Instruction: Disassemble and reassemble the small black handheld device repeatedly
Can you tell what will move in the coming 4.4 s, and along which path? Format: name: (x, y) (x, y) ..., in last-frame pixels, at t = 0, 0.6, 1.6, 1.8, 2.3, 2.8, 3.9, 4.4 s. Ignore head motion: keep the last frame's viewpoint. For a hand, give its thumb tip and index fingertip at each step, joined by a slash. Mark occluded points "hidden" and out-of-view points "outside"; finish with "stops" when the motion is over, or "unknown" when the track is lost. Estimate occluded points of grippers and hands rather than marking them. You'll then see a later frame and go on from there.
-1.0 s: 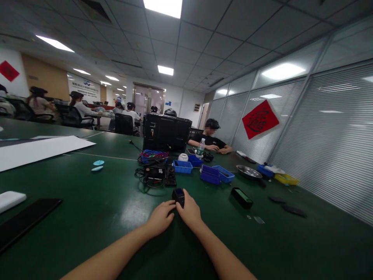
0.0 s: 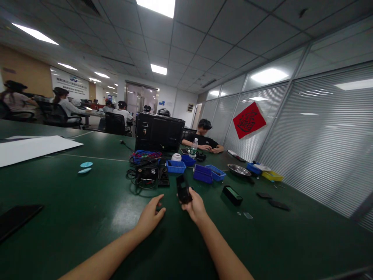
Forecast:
black handheld device casing: (184, 189) (173, 203) (178, 206) (179, 206) (181, 208) (184, 210) (178, 206) (180, 208)
green circuit board with display: hidden (188, 190) (198, 192) (198, 194) (203, 190) (197, 192) (189, 192) (188, 187)
left hand: (163, 209)/(164, 196) (168, 215)/(173, 207) (169, 225)/(179, 213) (168, 226)/(179, 214) (168, 232)/(181, 218) (176, 215)/(176, 190) (172, 213)/(173, 199) (174, 215)/(175, 201)
right hand: (190, 187)/(184, 189) (191, 193)/(189, 190) (199, 196)/(202, 191) (199, 194)/(201, 191) (202, 194)/(207, 191) (200, 196)/(200, 188) (191, 195)/(192, 189) (192, 192)/(191, 185)

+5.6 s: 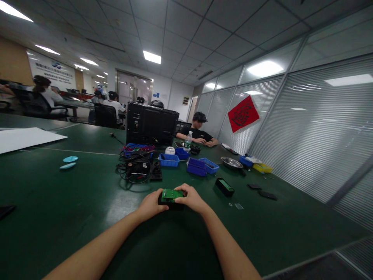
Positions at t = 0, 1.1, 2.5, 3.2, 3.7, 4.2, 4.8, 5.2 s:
black handheld device casing: (171, 202) (170, 197) (175, 189) (171, 194) (162, 191) (157, 191) (128, 192) (95, 186)
left hand: (166, 209)/(165, 194) (162, 200)/(163, 187) (162, 200)/(163, 188) (163, 195)/(163, 187) (157, 191)/(159, 180) (160, 196)/(156, 180) (130, 195)/(127, 182) (99, 187)/(92, 178)
right hand: (176, 201)/(174, 192) (175, 201)/(177, 194) (176, 197)/(175, 187) (177, 193)/(175, 186) (171, 201)/(166, 191) (173, 199)/(169, 195) (176, 197)/(173, 194) (176, 196)/(173, 194)

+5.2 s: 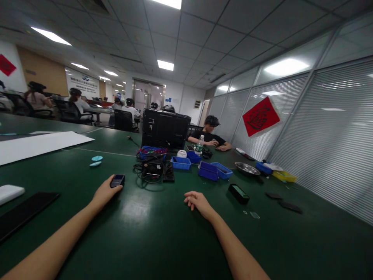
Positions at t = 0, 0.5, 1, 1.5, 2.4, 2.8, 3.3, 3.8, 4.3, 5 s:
black handheld device casing: (117, 183) (109, 184) (107, 181) (108, 181) (152, 194) (167, 196) (178, 193) (192, 191) (203, 179) (172, 197)
left hand: (121, 184)/(114, 175) (104, 172)/(98, 174) (110, 184)/(103, 177) (110, 185)/(108, 181) (155, 201)/(150, 188) (169, 209)/(166, 189) (170, 214)/(174, 200) (170, 213)/(174, 203) (170, 212)/(174, 202) (169, 209)/(172, 206)
right hand: (188, 198)/(185, 196) (205, 192)/(202, 190) (208, 194)/(204, 192) (208, 194)/(204, 193) (197, 195)/(193, 194) (183, 193)/(181, 191) (178, 198)/(184, 184) (191, 196)/(198, 184) (201, 182)/(208, 175) (183, 195)/(181, 192)

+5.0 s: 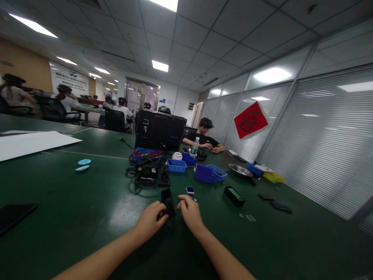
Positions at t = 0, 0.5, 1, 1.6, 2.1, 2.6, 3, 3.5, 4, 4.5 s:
black handheld device casing: (168, 203) (172, 206) (172, 206) (172, 206) (172, 207) (176, 204) stops
green circuit board with display: (191, 194) (190, 195) (190, 195) (195, 194) (196, 194) (202, 193) (197, 194) stops
left hand: (165, 216)/(169, 214) (167, 224)/(174, 214) (166, 225)/(174, 215) (167, 225)/(174, 215) (166, 225)/(174, 215) (168, 233)/(179, 211) (165, 215)/(170, 208) (163, 212)/(167, 205) (161, 209)/(165, 203) (175, 208)/(173, 187)
right hand: (180, 201)/(178, 198) (191, 195)/(193, 189) (192, 197)/(193, 191) (191, 197)/(198, 190) (194, 197)/(198, 190) (199, 196)/(206, 192) (198, 198)/(200, 190) stops

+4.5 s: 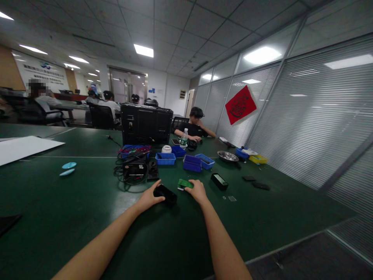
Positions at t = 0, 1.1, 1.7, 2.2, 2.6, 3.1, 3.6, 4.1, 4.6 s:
black handheld device casing: (166, 194) (164, 199) (166, 194) (177, 185) (182, 184) (173, 186) (169, 187) (166, 192) (157, 191)
green circuit board with display: (185, 185) (170, 191) (168, 192) (177, 182) (183, 181) (170, 186) hidden hidden hidden
left hand: (163, 199)/(161, 181) (160, 205)/(160, 192) (156, 197)/(155, 187) (155, 196)/(156, 191) (155, 196)/(157, 190) (155, 197)/(157, 191) (155, 196)/(157, 191) (156, 194)/(157, 188) (157, 193)/(157, 185)
right hand: (186, 188)/(189, 181) (172, 197)/(171, 189) (171, 201)/(173, 191) (178, 189)/(183, 184) (182, 185)/(188, 186) (173, 192)/(179, 182) (171, 195)/(171, 184) (175, 187)/(171, 185) (162, 182)/(161, 185)

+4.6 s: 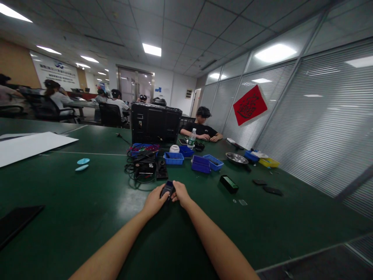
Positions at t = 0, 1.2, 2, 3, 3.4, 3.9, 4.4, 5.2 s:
black handheld device casing: (167, 191) (169, 196) (170, 195) (150, 194) (114, 190) (90, 190) stops
left hand: (167, 193)/(167, 185) (167, 191)/(164, 181) (171, 204)/(167, 185) (151, 202)/(145, 187) (117, 195)/(105, 185) (101, 193)/(80, 186) (94, 192)/(75, 185) (94, 192)/(76, 185)
right hand: (172, 181)/(171, 185) (174, 182)/(173, 181) (173, 182)/(172, 184) (185, 185)/(181, 184) (186, 188)/(183, 189) (187, 190)/(186, 182) (182, 191)/(181, 182) (179, 191)/(180, 183)

